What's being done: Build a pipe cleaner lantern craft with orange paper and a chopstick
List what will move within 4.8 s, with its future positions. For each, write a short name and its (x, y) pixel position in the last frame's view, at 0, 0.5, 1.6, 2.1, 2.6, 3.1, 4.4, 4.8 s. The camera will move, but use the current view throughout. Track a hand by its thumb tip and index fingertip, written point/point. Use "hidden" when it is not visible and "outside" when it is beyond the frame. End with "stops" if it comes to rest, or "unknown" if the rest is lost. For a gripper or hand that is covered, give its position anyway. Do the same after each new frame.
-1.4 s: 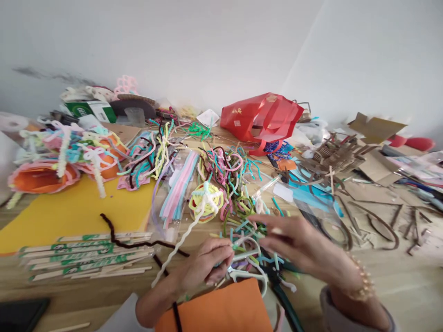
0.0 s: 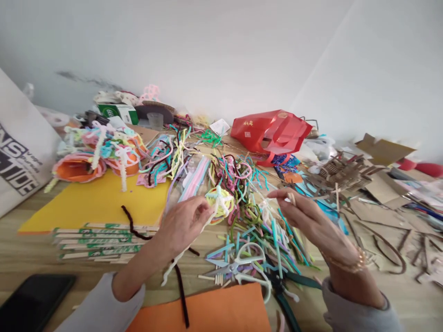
wooden chopstick: (289, 200) (262, 256) (244, 221) (244, 213) (246, 200) hidden hidden hidden
wooden chopstick: (292, 200) (259, 259) (214, 278) stops
left hand: (215, 209)/(210, 216) (221, 223)/(217, 230) (235, 226)/(233, 227) (227, 222)/(234, 224) (230, 200)/(232, 202) (227, 195)/(229, 198) (228, 194)/(231, 200) (228, 194)/(232, 201)
right hand: (281, 201)/(270, 197) (240, 224)/(231, 223) (235, 221)/(238, 232) (236, 218)/(239, 223) (235, 205)/(233, 210) (243, 201)/(240, 216) (237, 203)/(227, 197) (239, 208)/(227, 196)

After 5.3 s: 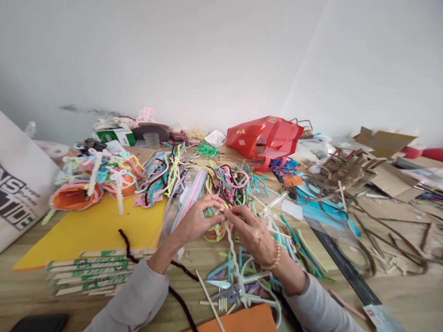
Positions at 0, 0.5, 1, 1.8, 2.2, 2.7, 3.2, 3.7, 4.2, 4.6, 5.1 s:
wooden chopstick: hidden hidden hidden hidden hidden hidden hidden hidden (236, 220) (233, 228) (238, 222)
left hand: (228, 218)/(228, 215) (227, 217)/(228, 217) (225, 219)/(228, 220) (226, 223)/(231, 223) (222, 223)/(229, 225) (224, 225)/(231, 223) (223, 221)/(227, 215) (222, 218)/(224, 217) (222, 217)/(224, 217) (223, 220)/(229, 211) (225, 219)/(230, 218)
right hand: (238, 224)/(221, 211) (235, 221)/(223, 217) (230, 220)/(222, 218) (227, 224)/(228, 227) (231, 227)/(225, 227) (230, 224)/(227, 220) (229, 223)/(227, 222) (230, 226)/(225, 220) (233, 223)/(232, 220) (230, 226)/(226, 230) (229, 224)/(229, 235)

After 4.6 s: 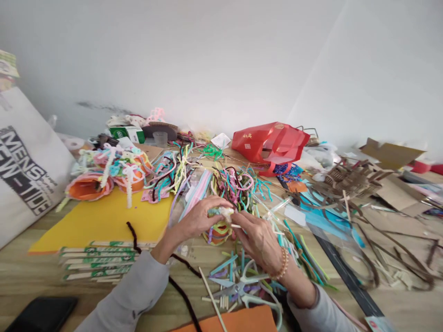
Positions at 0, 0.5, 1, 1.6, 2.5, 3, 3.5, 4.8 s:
wooden chopstick: (237, 227) (243, 221) (243, 220) (246, 219) (245, 221) (244, 223) (260, 229) (271, 221)
left hand: (229, 218)/(234, 210) (231, 217)/(235, 217) (231, 216)/(233, 220) (232, 214)/(232, 218) (232, 220)/(232, 220) (232, 214)/(232, 217) stops
right hand: (235, 225)/(230, 229) (234, 223)/(233, 233) (233, 222)/(234, 237) (236, 222)/(235, 228) (236, 221)/(234, 229) (233, 224)/(235, 226) (238, 221)/(236, 221) (255, 215)/(251, 216)

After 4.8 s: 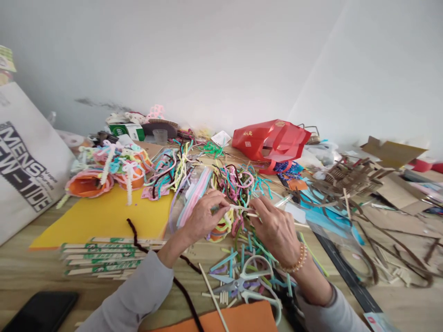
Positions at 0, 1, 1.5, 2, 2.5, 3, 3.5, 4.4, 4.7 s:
pipe cleaner lantern with orange paper and twisted handle: (220, 224) (220, 222) (220, 227) (218, 223) (215, 226) (213, 230) (216, 232) stops
wooden chopstick: (271, 219) (251, 220) (256, 230) (261, 217) (270, 223) (286, 217) (273, 220) (251, 225) (253, 224)
left hand: (231, 208)/(230, 212) (225, 200)/(225, 203) (224, 201)/(226, 204) (225, 200)/(227, 204) (219, 197)/(220, 199) (224, 207)/(226, 210) (228, 214)/(231, 216) (231, 217)/(235, 217) (233, 217)/(236, 220)
right hand: (255, 212)/(251, 213) (242, 218)/(241, 234) (249, 227)/(243, 228) (250, 218)/(246, 225) (259, 228)/(247, 228) (268, 218)/(262, 233) unknown

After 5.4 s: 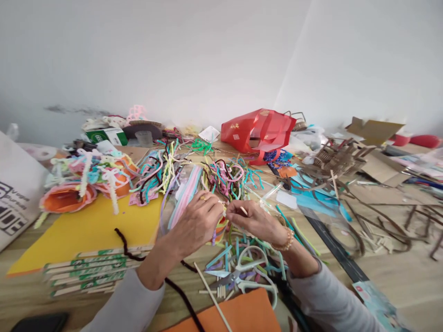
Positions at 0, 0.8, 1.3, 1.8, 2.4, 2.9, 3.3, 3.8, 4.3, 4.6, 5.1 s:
pipe cleaner lantern with orange paper and twisted handle: (217, 227) (220, 227) (217, 227) (209, 230) (208, 228) (208, 225) stops
wooden chopstick: (244, 211) (245, 209) (245, 210) (242, 219) (246, 214) (241, 220) (236, 228) (226, 240) (221, 218) (222, 209) (225, 209)
left hand: (220, 215)/(222, 219) (224, 215)/(226, 219) (223, 213)/(228, 209) (217, 211)/(224, 216) (221, 216)/(225, 214) (217, 205)/(224, 205) (212, 199)/(216, 201) (214, 200)/(217, 204) (212, 201)/(218, 202) stops
right hand: (227, 216)/(227, 222) (228, 216)/(230, 223) (228, 216)/(228, 219) (224, 229)/(227, 230) (229, 223)/(228, 228) (266, 195)/(256, 194) (230, 228)/(216, 218) (224, 229)/(209, 241) (221, 227)/(208, 230) (224, 216)/(216, 219) (225, 215)/(216, 218)

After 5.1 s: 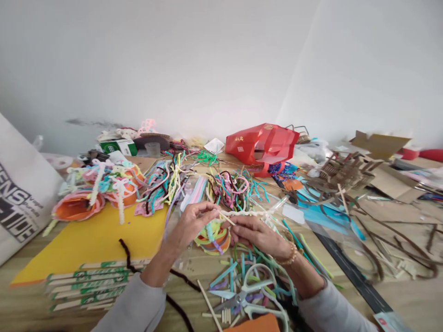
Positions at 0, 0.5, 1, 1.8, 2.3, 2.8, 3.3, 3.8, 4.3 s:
pipe cleaner lantern with orange paper and twisted handle: (213, 236) (216, 236) (217, 237) (217, 235) (217, 236) (216, 240) (216, 241) (218, 243) (219, 246)
wooden chopstick: (232, 222) (240, 235) (231, 228) (231, 221) (228, 220) (228, 217) (229, 223) (266, 257) (264, 263)
left hand: (220, 212)/(221, 213) (225, 226)/(227, 227) (226, 226)/(225, 231) (225, 220)/(226, 226) (226, 221)/(227, 227) (228, 221)/(227, 226) (227, 220)/(226, 228) (229, 226)/(227, 236) (231, 230)/(230, 240)
right hand: (232, 228)/(223, 231) (237, 225)/(229, 243) (234, 232)/(239, 243) (232, 226)/(234, 239) (233, 226)/(233, 232) (234, 226)/(234, 230) (231, 229)/(228, 235) (233, 232)/(229, 238) (233, 230)/(235, 237)

